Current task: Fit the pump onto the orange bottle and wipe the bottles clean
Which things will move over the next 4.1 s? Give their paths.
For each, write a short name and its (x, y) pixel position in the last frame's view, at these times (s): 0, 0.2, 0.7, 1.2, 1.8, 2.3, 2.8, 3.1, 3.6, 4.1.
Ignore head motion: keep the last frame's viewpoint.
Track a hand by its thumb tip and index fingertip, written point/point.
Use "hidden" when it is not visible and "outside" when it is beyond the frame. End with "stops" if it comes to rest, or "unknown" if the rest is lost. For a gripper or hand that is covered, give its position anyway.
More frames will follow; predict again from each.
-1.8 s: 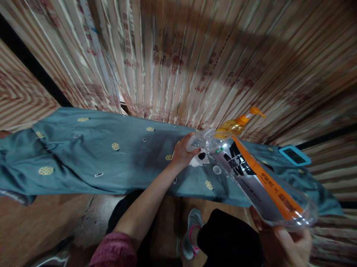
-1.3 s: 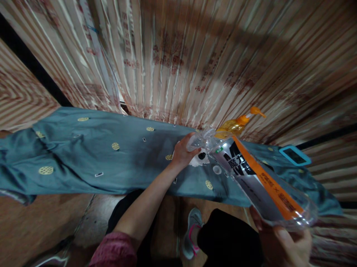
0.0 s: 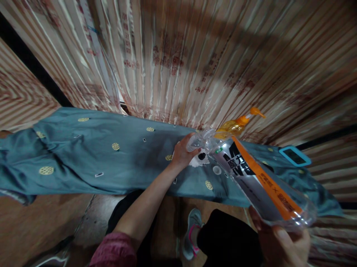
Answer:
right hand: (269, 219)/(279, 197) (269, 220)/(276, 197) (270, 221)/(275, 197) (268, 224)/(267, 202) (268, 223)/(267, 205) (267, 223)/(267, 202) (267, 220)/(269, 204) (268, 222)/(267, 202) (268, 220)/(270, 203) (271, 217)/(276, 195)

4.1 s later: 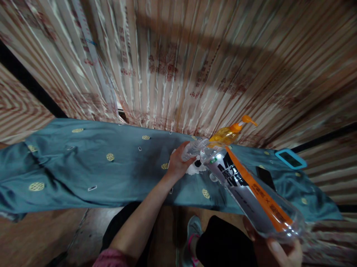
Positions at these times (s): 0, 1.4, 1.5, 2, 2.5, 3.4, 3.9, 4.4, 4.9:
right hand: (266, 231)/(271, 206) (264, 237)/(269, 211) (264, 238)/(271, 210) (265, 236)/(273, 210) (268, 236)/(267, 214) (268, 239)/(279, 218) (266, 240)/(278, 214) stops

